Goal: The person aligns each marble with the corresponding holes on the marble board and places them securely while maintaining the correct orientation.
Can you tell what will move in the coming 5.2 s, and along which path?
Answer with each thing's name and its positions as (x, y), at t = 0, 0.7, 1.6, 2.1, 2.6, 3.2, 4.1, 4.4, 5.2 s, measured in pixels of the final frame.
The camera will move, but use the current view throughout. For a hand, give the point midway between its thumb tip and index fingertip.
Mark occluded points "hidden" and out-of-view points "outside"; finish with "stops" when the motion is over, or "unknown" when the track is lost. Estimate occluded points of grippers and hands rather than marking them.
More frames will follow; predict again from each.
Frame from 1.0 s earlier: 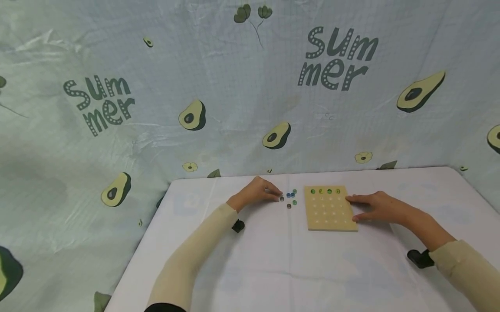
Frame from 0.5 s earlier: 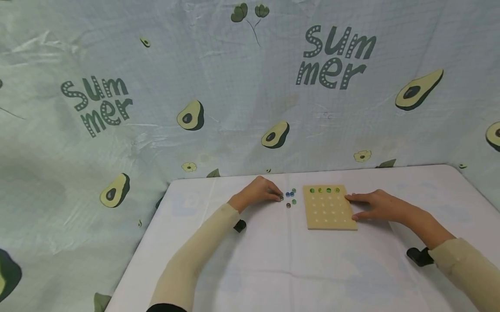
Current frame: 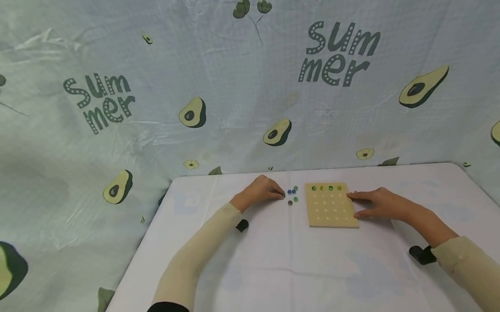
dark reddish glass marble: (284, 196) (285, 188) (281, 183) (283, 185) (297, 185) (310, 194) (315, 193) stops
left hand: (281, 197) (281, 188) (279, 184) (281, 185) (294, 186) (305, 195) (311, 195) stops

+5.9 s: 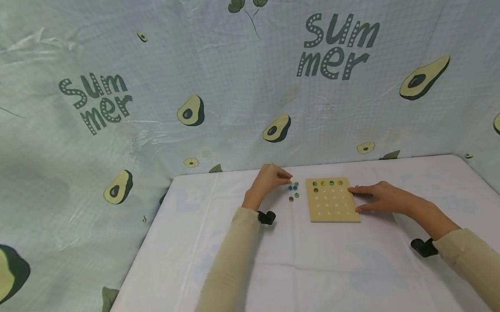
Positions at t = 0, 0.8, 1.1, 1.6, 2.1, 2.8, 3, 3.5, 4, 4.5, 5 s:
blue glass marble: (291, 188) (291, 188) (291, 188) (290, 189) (289, 189) (290, 183) (292, 182) (297, 179) (303, 180) (310, 182) (313, 182)
left hand: (288, 181) (287, 189) (287, 189) (286, 189) (287, 189) (287, 184) (288, 183) (293, 180) (300, 182) (307, 183) (309, 184)

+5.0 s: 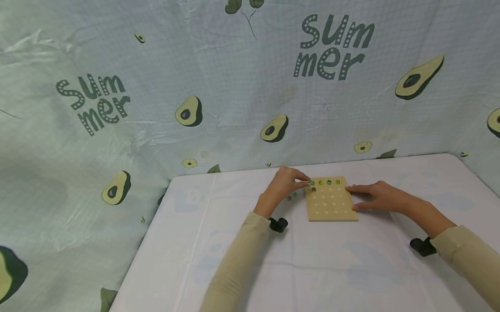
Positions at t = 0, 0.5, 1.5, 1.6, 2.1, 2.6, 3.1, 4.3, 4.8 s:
blue glass marble: (310, 182) (312, 183) (318, 183) (318, 183) (319, 184) (320, 187) stops
left hand: (307, 183) (309, 184) (316, 184) (316, 184) (316, 185) (318, 188) (319, 189) (296, 178) (282, 189)

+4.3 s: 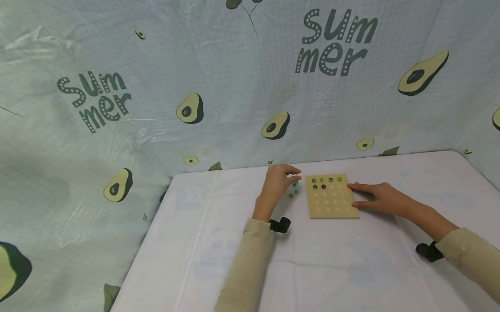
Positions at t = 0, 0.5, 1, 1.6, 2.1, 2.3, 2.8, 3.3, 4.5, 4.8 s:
red glass marble: (291, 195) (291, 195) (291, 195) (291, 195) (291, 195) (289, 193) (289, 191) (294, 187) (308, 183) (312, 182)
left hand: (298, 175) (283, 187) (286, 191) (289, 196) (288, 196) (286, 195) (287, 191) (290, 188) (304, 184) (309, 184)

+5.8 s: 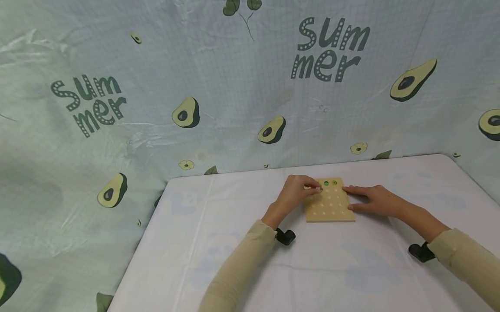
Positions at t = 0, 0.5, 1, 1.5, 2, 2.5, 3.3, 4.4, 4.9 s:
left hand: (318, 190) (320, 188) (323, 188) (324, 185) (325, 185) (325, 187) (326, 188) (287, 181) (290, 185)

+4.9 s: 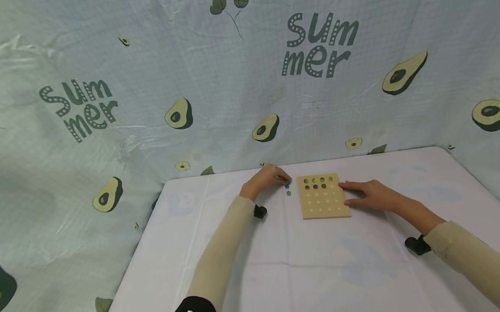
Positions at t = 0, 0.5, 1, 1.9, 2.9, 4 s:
green glass marble: (289, 182) (289, 178) (293, 171) (297, 174) (324, 183) (333, 185)
left hand: (286, 183) (286, 178) (290, 172) (294, 176) (322, 184) (330, 184)

